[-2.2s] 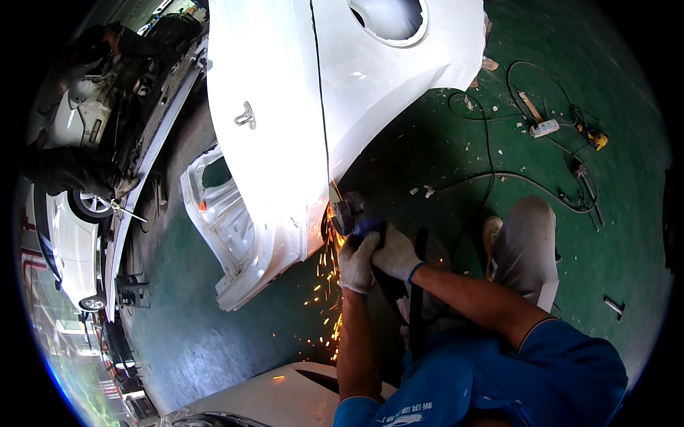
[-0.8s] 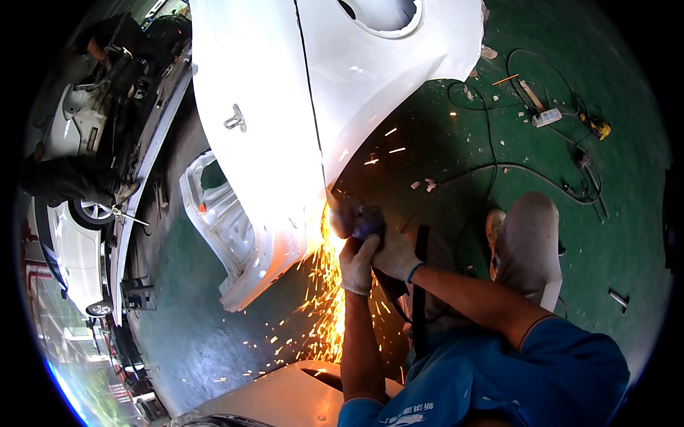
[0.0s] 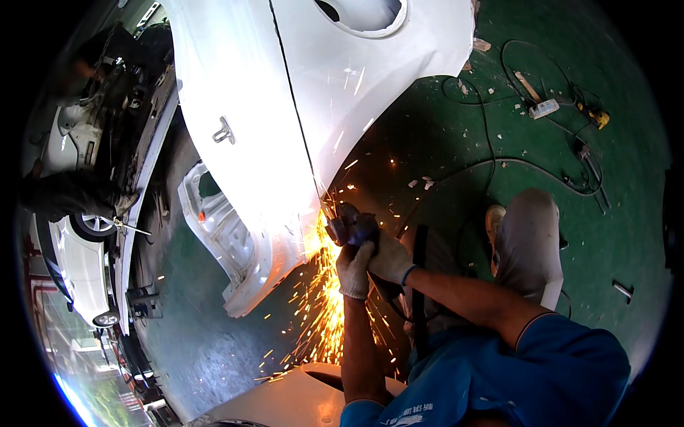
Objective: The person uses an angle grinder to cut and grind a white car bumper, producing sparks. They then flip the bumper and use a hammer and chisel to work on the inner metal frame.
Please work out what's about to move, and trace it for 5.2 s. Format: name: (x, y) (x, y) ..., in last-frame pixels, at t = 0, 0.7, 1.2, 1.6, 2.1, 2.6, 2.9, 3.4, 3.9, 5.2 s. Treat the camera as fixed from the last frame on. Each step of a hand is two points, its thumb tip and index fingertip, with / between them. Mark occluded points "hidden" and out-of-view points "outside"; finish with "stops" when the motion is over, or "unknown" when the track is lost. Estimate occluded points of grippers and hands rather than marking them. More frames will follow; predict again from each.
dark blue angle grinder: (352, 227) (369, 228) (385, 199) (402, 195) (555, 98) (668, 215) hidden (600, 243) (597, 250) hidden
white car body panel with inner metal frame: (294, 112) (294, 112) (294, 112) (294, 112) (294, 112) (294, 112) (294, 112) (294, 112) (294, 112) (328, 26)
left hand: (369, 243)/(365, 233) (386, 263)/(365, 245) (408, 263)/(411, 240) (413, 260)/(407, 233) (266, 183)/(247, 175) (276, 185)/(266, 174) (273, 180)/(265, 168) (413, 195)/(406, 191) (333, 284)/(332, 285) (349, 10)/(357, 15)
right hand: (363, 253)/(373, 236) (366, 250)/(373, 249) (378, 216)/(385, 215) (398, 198)/(399, 200) (593, 94)/(584, 95) unknown

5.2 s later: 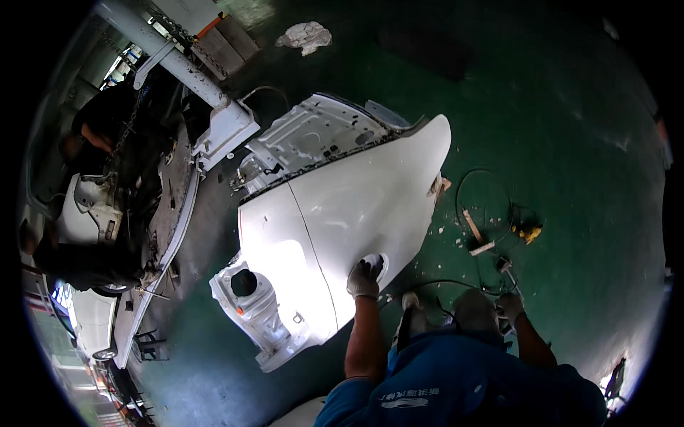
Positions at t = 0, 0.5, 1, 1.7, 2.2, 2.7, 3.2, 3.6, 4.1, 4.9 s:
white car body panel with inner metal frame: (331, 224) (321, 230) (321, 218) (297, 202) (319, 206) (313, 180) (314, 181) (340, 166) (358, 167) (367, 163)
left hand: (352, 270)/(355, 265) (368, 269)/(362, 264) (370, 247)/(352, 240) (376, 236)/(359, 231) (376, 256)/(361, 254) (255, 215)/(246, 210) (249, 199)/(249, 210) (246, 206)/(247, 216) (239, 201)/(237, 224) (235, 215)/(229, 225)
right hand: (493, 298)/(500, 301) (467, 217)/(468, 215) (344, 149)/(331, 139) (325, 157)/(325, 159) (326, 163)/(317, 157) (317, 175)/(313, 170) (298, 186)/(300, 184) (312, 176)/(318, 174) (318, 176)/(322, 174) (409, 136)/(410, 134)

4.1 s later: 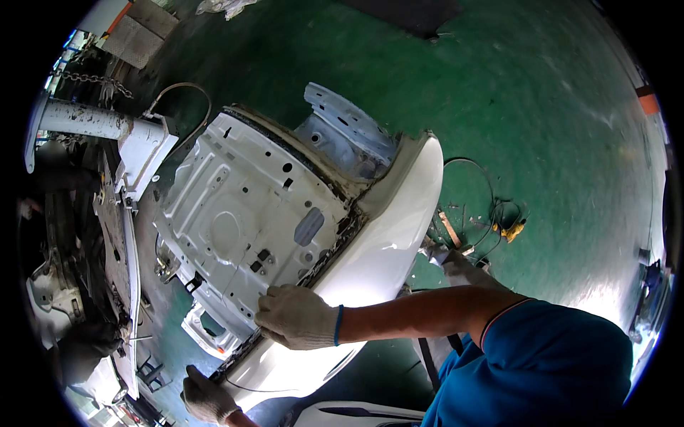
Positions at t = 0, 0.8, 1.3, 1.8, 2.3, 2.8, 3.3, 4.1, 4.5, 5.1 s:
white car body panel with inner metal frame: (315, 262) (327, 248) (322, 254) (354, 222) (368, 213) (375, 229) (369, 235) (347, 191) (327, 189) (340, 195)
left hand: (188, 369)/(200, 383) (191, 374)/(191, 377) (191, 375)/(190, 382) (351, 172)/(341, 171) (349, 182)/(344, 183) (351, 172)/(339, 180) (343, 178)/(343, 167) (327, 260)/(302, 258) (334, 264)/(305, 266) (335, 262)/(312, 267)
right hand: (266, 332)/(269, 323) (386, 174)/(387, 169) (366, 187)/(371, 180) (370, 181)/(370, 178) (371, 179)/(370, 173) (380, 169)/(375, 162) (374, 162)/(369, 153) (379, 178)/(378, 169) (384, 181)/(379, 169) (385, 180)/(381, 167)

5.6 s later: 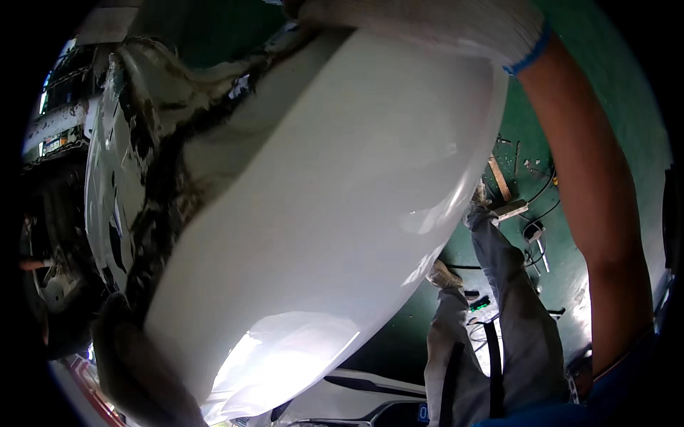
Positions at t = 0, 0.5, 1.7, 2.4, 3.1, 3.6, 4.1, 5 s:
white car body panel with inner metal frame: (289, 213) (278, 210) (257, 201) (264, 202) (235, 180) (263, 176) (320, 204) (371, 127)
left hand: (114, 327)/(111, 297) (113, 334)/(115, 294) (133, 330)/(130, 313) (136, 333)/(136, 325) (154, 305)/(143, 292) (154, 242)/(135, 244) (278, 164)/(229, 200) (538, 282)/(526, 299)
right hand: outside/(335, 11) (321, 18)/(319, 12) (286, 60)/(257, 69) (269, 63)/(255, 46) (295, 28)/(278, 21) (399, 5)/(387, 10) outside/(385, 6) outside/(391, 12)

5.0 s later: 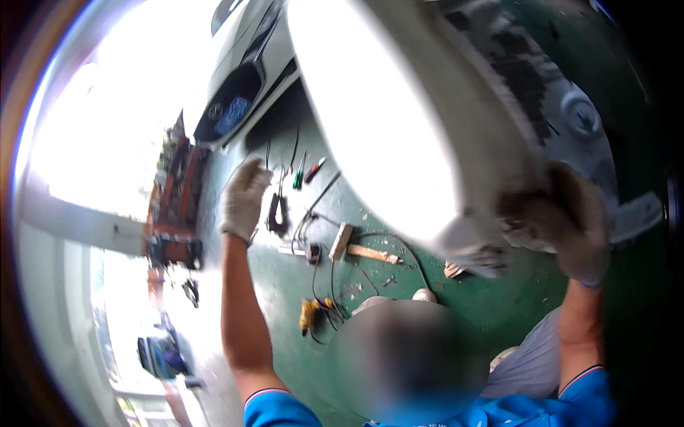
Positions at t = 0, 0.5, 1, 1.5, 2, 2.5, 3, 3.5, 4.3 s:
white car body panel with inner metal frame: (449, 128) (444, 144) (406, 154) (428, 133) (417, 13) outside (492, 2) (487, 42) outside
hammer with steel handle: (302, 253) (302, 253) (299, 249) (289, 243) (265, 216) hidden hidden (566, 80) hidden
left hand: (265, 176)/(263, 165) (365, 343)/(365, 345) (324, 263)/(317, 263) (311, 265)/(308, 262) (246, 244)/(255, 248) (160, 45)/(249, 90) (432, 106)/(366, 49) (410, 91)/(328, 42) (450, 127)/(385, 45)
right hand: (522, 201)/(511, 184) (456, 222)/(459, 211) (378, 234)/(383, 224) (395, 220)/(401, 206) (570, 239)/(589, 198) (216, 422)/(322, 330) (540, 99)/(539, 135) (513, 65)/(502, 98) (553, 169)/(550, 176)

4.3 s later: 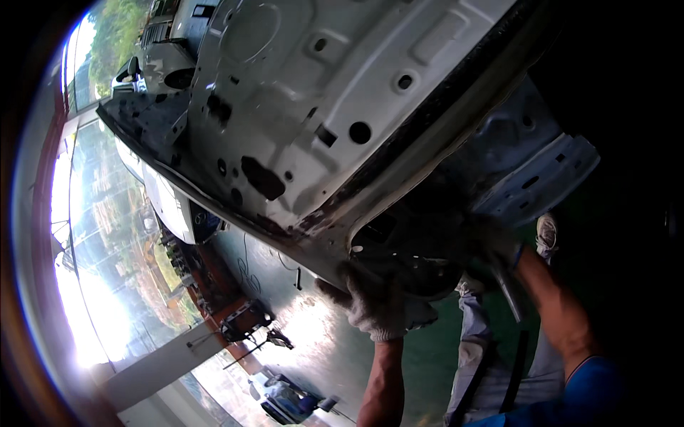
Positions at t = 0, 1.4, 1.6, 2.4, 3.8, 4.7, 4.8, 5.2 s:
white car body panel with inner metal frame: (337, 171) (351, 153) (359, 159) (361, 147) (369, 159) (354, 174) (351, 179) (397, 161)
hammer with steel handle: (498, 272) (473, 284) (502, 278) (492, 357) (424, 294) (522, 255) (506, 270) (474, 359)
left hand: (392, 278)/(343, 264) (402, 279)/(368, 266) (381, 286)/(369, 276) (386, 289)/(379, 281) (375, 290)/(355, 276) (344, 266)/(332, 251) (349, 270)/(333, 256) (414, 362)/(409, 356)
right hand: (460, 230)/(460, 232) (513, 276)/(518, 265) (511, 286)/(518, 277) (502, 277)/(510, 267) (482, 287)/(492, 280) (505, 297)/(511, 284) (509, 302)/(515, 288) (521, 353)/(527, 343)

